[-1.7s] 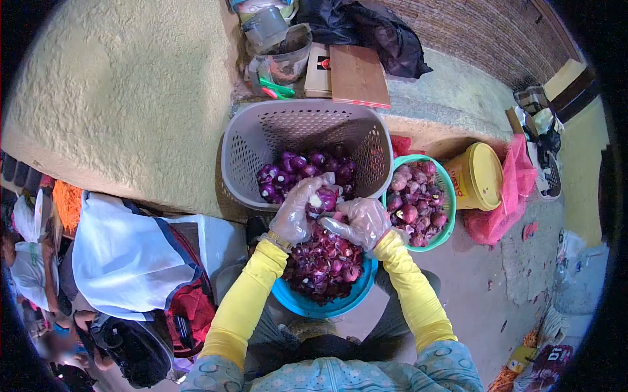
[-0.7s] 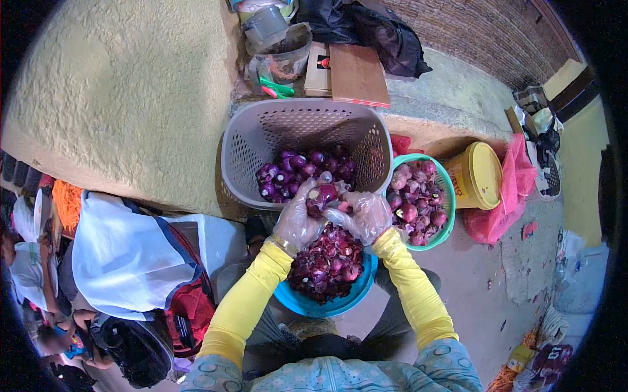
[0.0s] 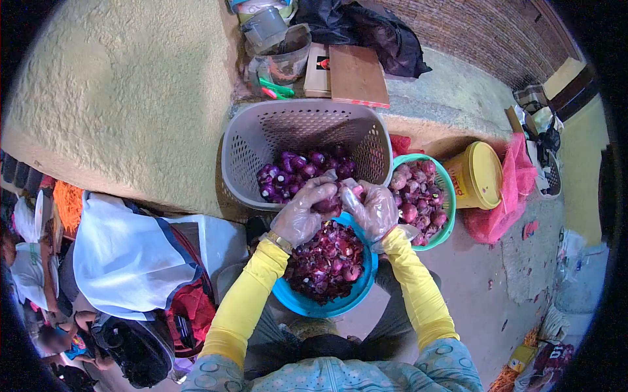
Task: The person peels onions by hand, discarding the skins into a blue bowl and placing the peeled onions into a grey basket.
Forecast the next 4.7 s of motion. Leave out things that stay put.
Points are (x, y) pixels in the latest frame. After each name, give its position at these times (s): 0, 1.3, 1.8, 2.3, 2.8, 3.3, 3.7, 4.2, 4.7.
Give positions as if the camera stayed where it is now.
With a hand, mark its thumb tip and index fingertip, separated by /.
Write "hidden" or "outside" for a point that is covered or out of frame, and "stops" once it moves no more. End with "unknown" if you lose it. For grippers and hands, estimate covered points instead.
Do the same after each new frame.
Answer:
red onion: (329, 204) (324, 193) (323, 196) (323, 194) (323, 202) (319, 197) (301, 184) (302, 187) (322, 197)
small knife with pink handle: (357, 192) (347, 201) (342, 212) (345, 198) (348, 204) (335, 222) (328, 239) (329, 238) (344, 202)
left hand: (324, 186)/(333, 178) (312, 181)/(326, 168) (312, 180)/(324, 170) (304, 175)/(325, 169) (323, 187)/(333, 175) (312, 179)/(321, 171) (289, 166)/(302, 160) (291, 168)/(307, 165) (315, 180)/(325, 171)
right hand: (341, 193)/(354, 202) (332, 203)/(340, 202) (329, 221)/(345, 216) (327, 218)/(344, 201) (335, 212)/(343, 202) (323, 232)/(338, 223) (319, 254)/(335, 239) (321, 263)/(338, 238) (325, 217)/(347, 208)

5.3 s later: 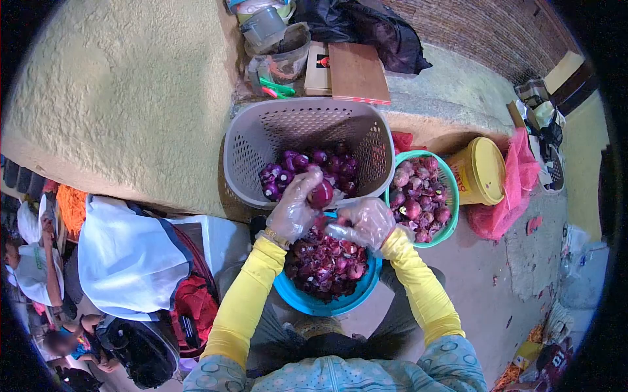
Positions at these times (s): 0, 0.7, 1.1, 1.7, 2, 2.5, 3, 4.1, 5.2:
red onion: (320, 193) (312, 191) (319, 196) (308, 187) (309, 187) (312, 190) (318, 195) (324, 200) (324, 194)
small knife with pink handle: (341, 220) (342, 218) (349, 201) hidden hidden hidden (350, 202) (353, 205) (347, 202)
left hand: (313, 174)/(322, 169) (304, 169)/(324, 169) (317, 175)/(342, 176) (299, 165)/(325, 166) (299, 165)/(323, 167) (306, 170)/(317, 171) (314, 173)/(341, 174) (322, 175)/(344, 186) (320, 175)/(341, 176)
right hand: (329, 227)/(343, 219) (323, 240)/(338, 220) (329, 217)/(346, 200) (335, 214)/(345, 212) (332, 221)/(348, 218) (329, 246)/(349, 222) (327, 222)/(349, 203) (337, 211)/(348, 200) (328, 215)/(340, 196)

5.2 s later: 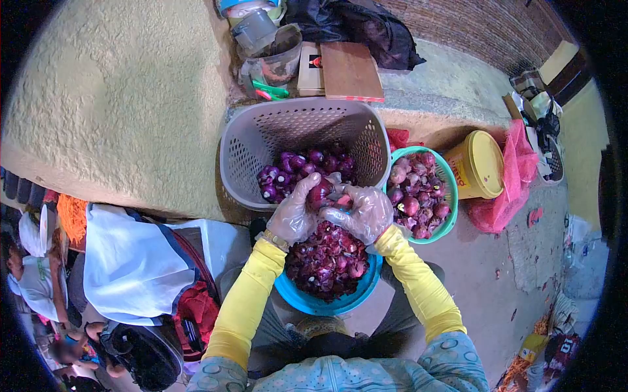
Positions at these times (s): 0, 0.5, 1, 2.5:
small knife with pink handle: (342, 201) (343, 203) (336, 218) (347, 202)
right hand: (324, 215)/(335, 195) (324, 213)/(331, 191) (324, 227)/(337, 218) (329, 221)/(348, 204)

